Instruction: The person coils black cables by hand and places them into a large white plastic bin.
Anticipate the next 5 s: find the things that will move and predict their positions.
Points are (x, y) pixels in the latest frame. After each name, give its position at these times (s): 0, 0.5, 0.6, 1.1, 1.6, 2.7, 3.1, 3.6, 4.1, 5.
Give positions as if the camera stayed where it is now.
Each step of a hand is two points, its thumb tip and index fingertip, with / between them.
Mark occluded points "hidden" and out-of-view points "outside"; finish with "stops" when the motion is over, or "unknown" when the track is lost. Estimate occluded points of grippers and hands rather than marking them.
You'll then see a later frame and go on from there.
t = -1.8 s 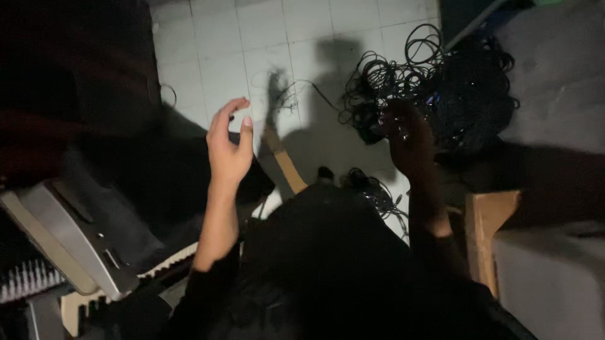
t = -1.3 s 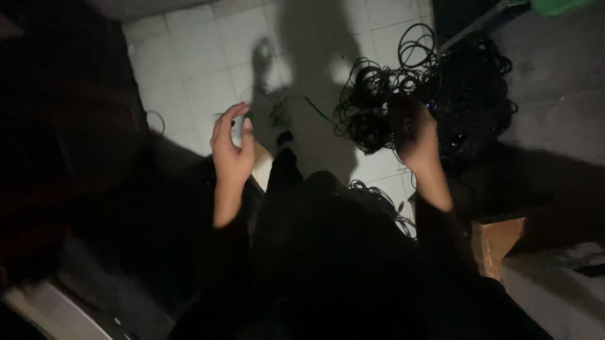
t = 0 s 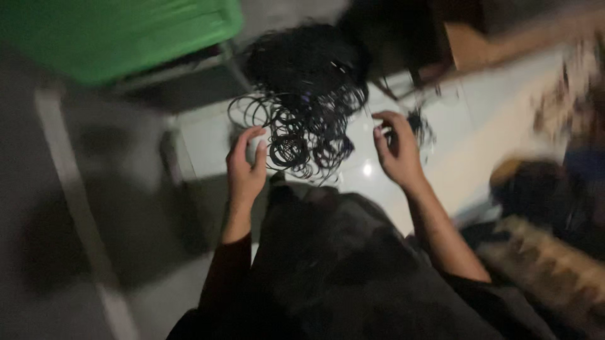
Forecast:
long black audio cable: (287, 151) (287, 151) (287, 151) (287, 151) (287, 151) (293, 171) (288, 172) (243, 244) (254, 284) outside
left hand: (264, 143)/(259, 128) (297, 150)/(306, 136) (297, 168)/(305, 154) (299, 187)/(307, 174) (290, 173)/(294, 166) (290, 198)/(290, 194) (285, 203)/(285, 198) (257, 224)/(250, 230) (253, 254)/(250, 248) (255, 337)/(263, 332)
right hand: (375, 131)/(376, 117) (381, 224)/(391, 215) (373, 238)/(384, 230) (350, 256)/(357, 249) (328, 221)/(332, 217) (299, 199)/(303, 195) (275, 205)/(280, 202) (244, 267)/(244, 264) (266, 332)/(254, 339) outside

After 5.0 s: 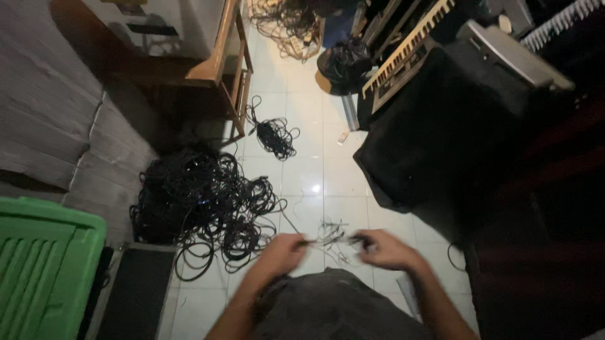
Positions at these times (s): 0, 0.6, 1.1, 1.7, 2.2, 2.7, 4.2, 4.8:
long black audio cable: (329, 241) (356, 246) (368, 250) (365, 246) (359, 243) (358, 208) (359, 220) (362, 214)
left hand: (304, 249)/(307, 244) (318, 251)/(311, 248) (327, 267)/(324, 266) (345, 250)/(342, 251) (346, 252)/(345, 249) (312, 239)/(315, 235) (315, 233)/(309, 233) (321, 230)/(322, 225)
right hand: (357, 257)/(353, 246) (392, 249)/(387, 246) (406, 247)/(402, 242) (379, 256)/(364, 249) (363, 260)/(353, 243) (397, 226)/(389, 218) (401, 228)/(395, 219) (403, 229)/(403, 196)

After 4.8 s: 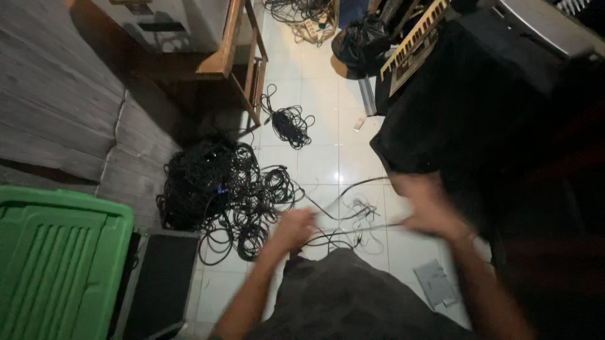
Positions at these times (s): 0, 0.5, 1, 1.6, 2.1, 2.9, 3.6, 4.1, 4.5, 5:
long black audio cable: (350, 208) (342, 223) (338, 236) (362, 219) (356, 217) (340, 225) (332, 210) (332, 208) (352, 224) (342, 223)
left hand: (313, 223)/(315, 217) (331, 236)/(328, 226) (332, 239)/(327, 232) (309, 233)/(305, 231) (298, 229)/(293, 227) (330, 231)/(326, 230) (251, 228)/(251, 215) (197, 248)/(185, 247) (345, 237)/(345, 225) (334, 227)/(336, 225)
right hand: (397, 223)/(399, 189) (358, 243)/(350, 201) (353, 250)/(350, 230) (422, 221)/(419, 209) (415, 217)/(413, 216) (346, 233)/(343, 223) (419, 203)/(415, 202) (474, 178)/(466, 180) (375, 219)/(372, 227) (359, 224)/(358, 225)

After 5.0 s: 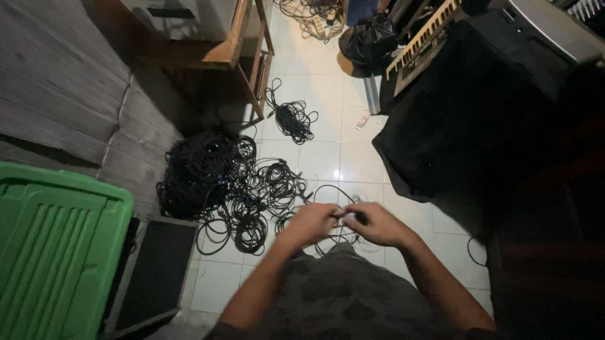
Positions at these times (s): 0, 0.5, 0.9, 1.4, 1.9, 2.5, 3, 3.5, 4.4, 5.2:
long black audio cable: (342, 214) (342, 191) (330, 209) (326, 210) (341, 210) (329, 227) (328, 215) (338, 183) (300, 216) (265, 225)
left hand: (334, 219)/(335, 217) (299, 218)/(299, 225) (303, 223)/(300, 201) (259, 241)/(233, 205) (304, 205)/(303, 208) (311, 228)/(310, 222) (307, 235)/(297, 207) (298, 214)/(302, 212) (272, 231)/(262, 198) (259, 228)/(260, 226)
right hand: (359, 217)/(357, 217) (448, 203)/(459, 201) (362, 217)/(365, 219) (379, 203)/(375, 200) (499, 182)/(489, 184) (345, 227)/(346, 229) (351, 218)/(349, 217) (455, 185)/(459, 176) (332, 212)/(328, 207) (278, 230)/(278, 222)

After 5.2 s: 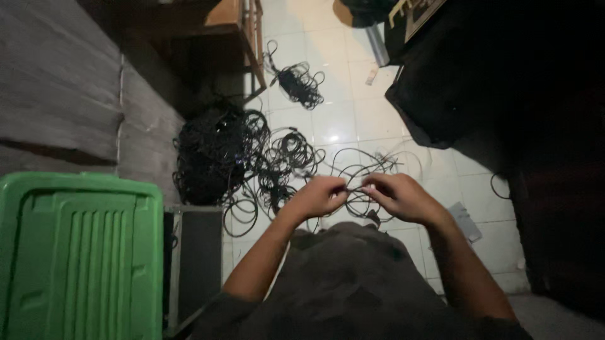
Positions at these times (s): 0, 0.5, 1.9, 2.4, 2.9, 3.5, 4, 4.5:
long black audio cable: (354, 191) (389, 170) (427, 130) (406, 126) (410, 139) (422, 146) (424, 151) (412, 154)
left hand: (345, 196)/(342, 194) (323, 185)/(320, 177) (333, 134)/(327, 140) (352, 144)/(355, 144) (340, 161)/(339, 157) (375, 148)/(370, 152) (407, 149)/(403, 150) (321, 189)/(308, 188)
right hand: (378, 192)/(373, 185) (563, 152)/(553, 138) (596, 97)/(587, 90) outside (567, 133)/(565, 124) (502, 148)/(493, 146) (450, 159)/(441, 145) (529, 136)/(511, 142)

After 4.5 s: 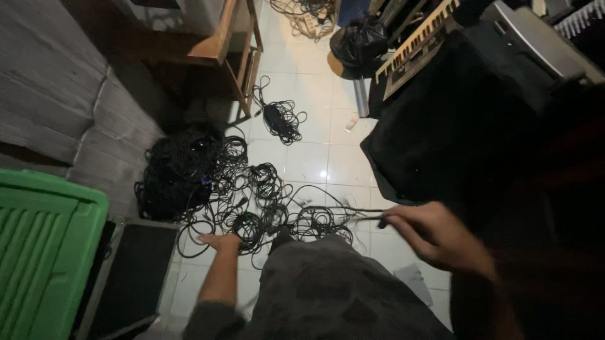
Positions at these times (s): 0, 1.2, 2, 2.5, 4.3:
long black audio cable: (326, 215) (336, 213) (336, 214) (305, 224) (272, 283)
left hand: (253, 230)/(244, 227) (319, 214)/(314, 219) (336, 223)/(337, 245) (257, 186)/(291, 217) (254, 268)/(270, 266)
right hand: (387, 227)/(377, 228) (470, 201)/(469, 190) (382, 184)/(375, 188) (322, 236)/(324, 238) (289, 298)/(285, 289)

